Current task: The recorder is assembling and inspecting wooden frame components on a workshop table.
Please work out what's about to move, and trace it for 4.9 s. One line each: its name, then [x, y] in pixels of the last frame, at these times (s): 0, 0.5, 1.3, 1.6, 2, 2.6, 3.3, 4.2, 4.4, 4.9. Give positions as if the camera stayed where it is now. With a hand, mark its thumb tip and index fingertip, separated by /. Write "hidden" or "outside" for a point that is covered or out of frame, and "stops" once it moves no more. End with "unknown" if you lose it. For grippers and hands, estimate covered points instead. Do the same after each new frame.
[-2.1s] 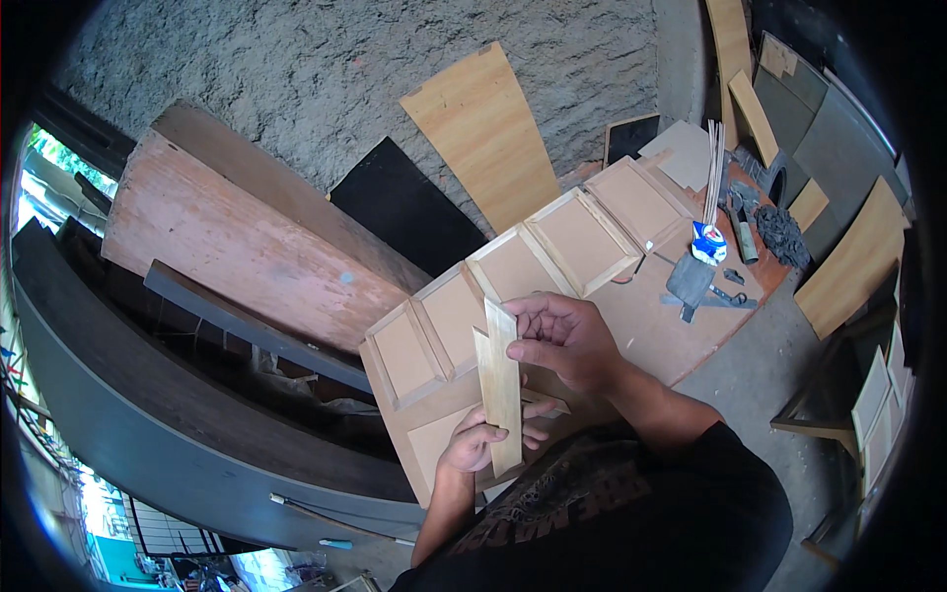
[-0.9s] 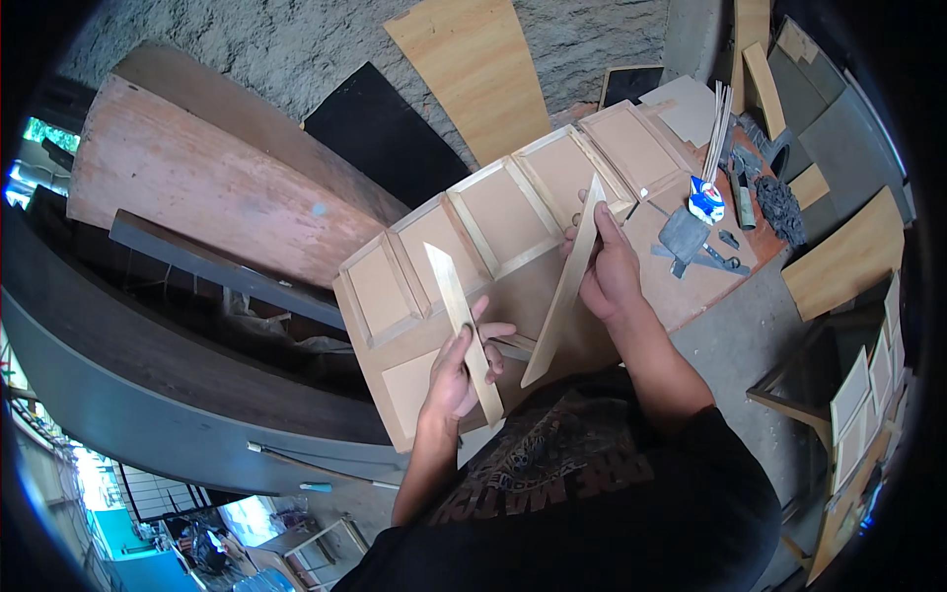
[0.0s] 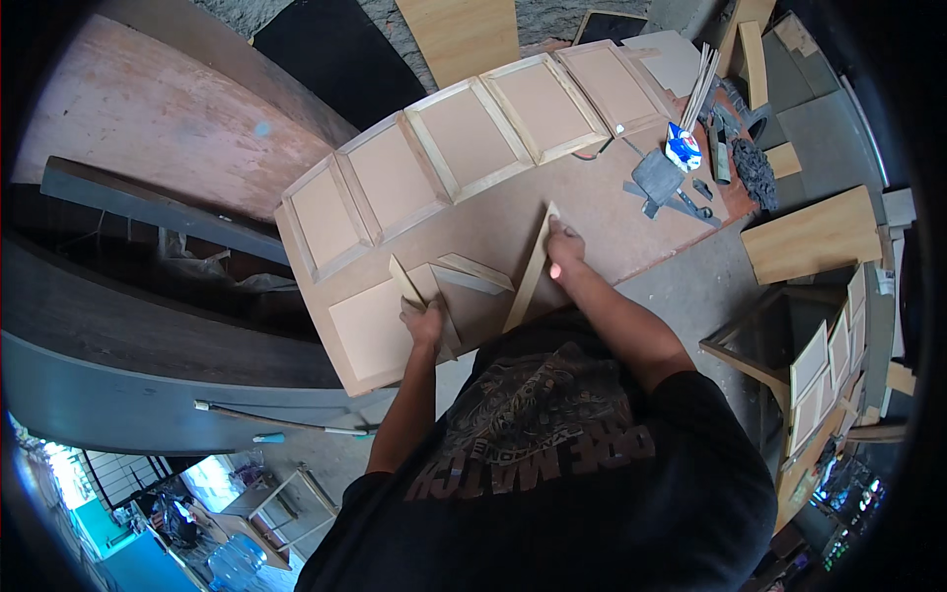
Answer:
long mitered wooden strip: [531, 271] [499, 276] [487, 266] [457, 268] [442, 270] [439, 271] [439, 290] stops
short mitered wooden strip: [476, 269] [476, 269] [476, 269] [479, 268] [476, 272] [483, 278] [463, 286] [534, 220] [569, 221] [624, 213]
small folded gray sandpaper: [650, 209] [650, 209] [650, 209] [650, 209] [650, 209] [650, 209] [644, 210] [642, 223] [649, 226] [678, 190]
left hand: [435, 302]/[402, 295] [467, 291]/[450, 263] [483, 309]/[468, 278] [473, 309]/[456, 280] [463, 311]/[439, 284] [474, 285]/[469, 254] [452, 277]/[453, 261] [526, 238]/[522, 225] [566, 237]/[562, 229] [622, 234]/[610, 212]
right hand: [552, 214]/[546, 226] [520, 248]/[517, 251] [506, 286]/[509, 269] [504, 281]/[509, 268] [502, 275]/[510, 268] [509, 272]/[511, 260] [643, 215]/[650, 222] [636, 227]/[641, 224] [645, 228]/[644, 218] [675, 190]/[661, 178]

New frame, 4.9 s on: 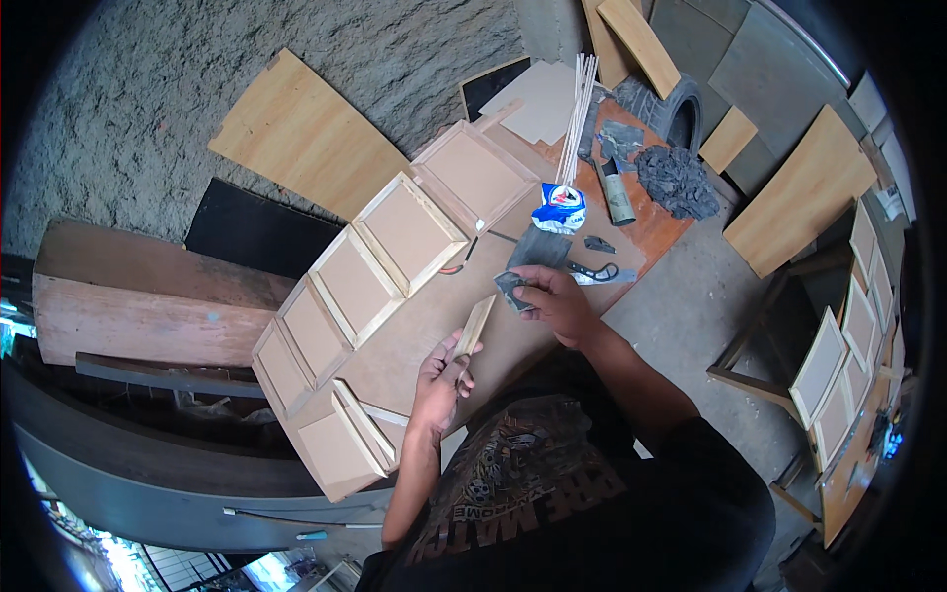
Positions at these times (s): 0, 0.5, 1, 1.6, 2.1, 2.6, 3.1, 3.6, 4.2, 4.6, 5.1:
short mitered wooden strip: [472, 332] [475, 345] [482, 344] [469, 351] [431, 361] [441, 424] [427, 394] [434, 400] [431, 392] stops
small folded gray sandpaper: [513, 292] [487, 315] [504, 303] [489, 319] [451, 325] [445, 397] [436, 404] [440, 417] [438, 407] stops
left hand: [465, 358]/[463, 332] [478, 367]/[473, 335] [480, 376]/[474, 345] [459, 373]/[461, 347] [424, 384]/[427, 356] [439, 409]/[451, 404] [433, 412]/[438, 416] [442, 424]/[445, 425] [437, 416]/[438, 416] stops
right hand: [517, 289]/[510, 275] [501, 324]/[493, 309] [504, 315]/[502, 283] [497, 322]/[499, 317] [464, 314]/[464, 315] [448, 391]/[445, 385] [481, 313]/[490, 309] [489, 251]/[500, 210] [489, 259]/[496, 218] unknown

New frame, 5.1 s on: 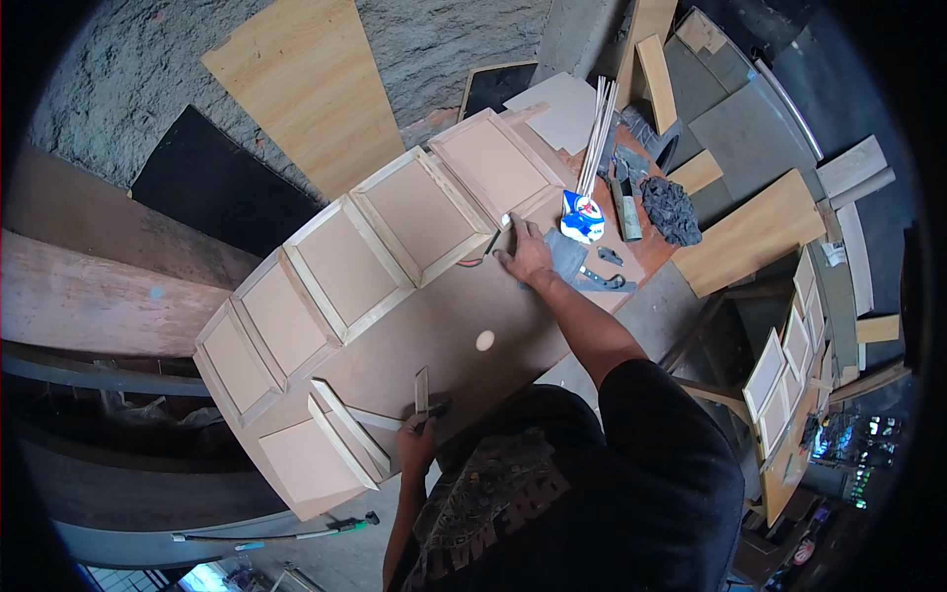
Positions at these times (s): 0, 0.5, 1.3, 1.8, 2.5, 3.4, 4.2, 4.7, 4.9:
blue and white glue pouch: [582, 218] [582, 218] [582, 218] [582, 218] [582, 218] [580, 214] [579, 213] [585, 226] [546, 296]
left hand: [433, 418]/[432, 419] [433, 418]/[431, 418] [432, 419]/[429, 418] [433, 419]/[431, 417] [430, 418]/[428, 417] [429, 418]/[427, 418] [436, 416]/[432, 416] [440, 400]/[416, 387] [506, 363]/[473, 322]
right hand: [498, 253]/[513, 211] [500, 250]/[513, 212] [500, 252]/[514, 213] [499, 251]/[511, 215] [510, 239]/[522, 219] [563, 227]/[562, 214] [569, 220]/[568, 212] [592, 222]/[603, 205] [558, 279]/[568, 254]

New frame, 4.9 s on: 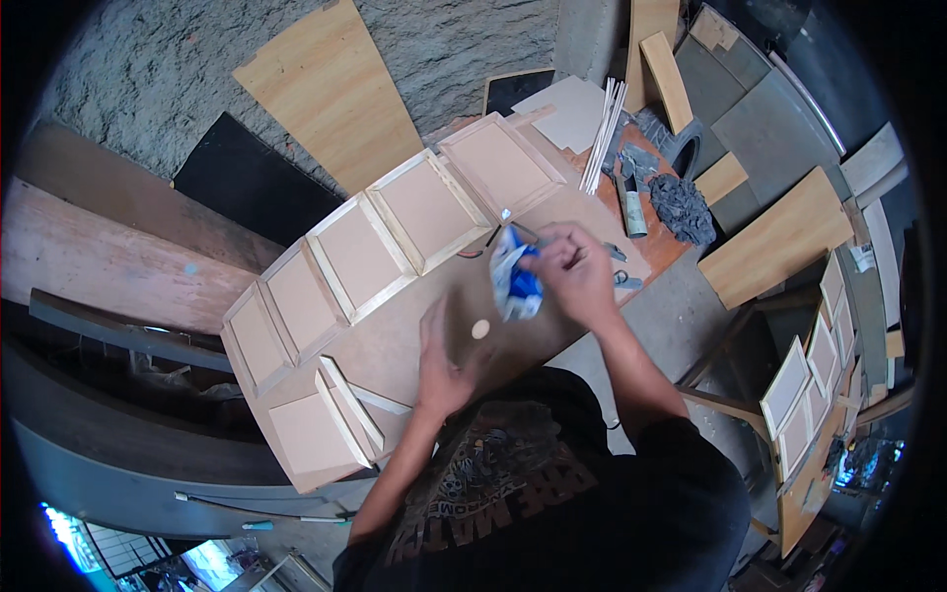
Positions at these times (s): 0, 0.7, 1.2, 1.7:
blue and white glue pouch: [515, 274] [496, 310] [491, 309] [501, 306]
left hand: [485, 343]/[451, 300] [471, 310]/[485, 312] [468, 314]/[474, 298] [502, 330]/[493, 298]
right hand: [529, 259]/[540, 235] [473, 325]/[486, 268] [471, 311]/[482, 274] [475, 327]/[484, 288]

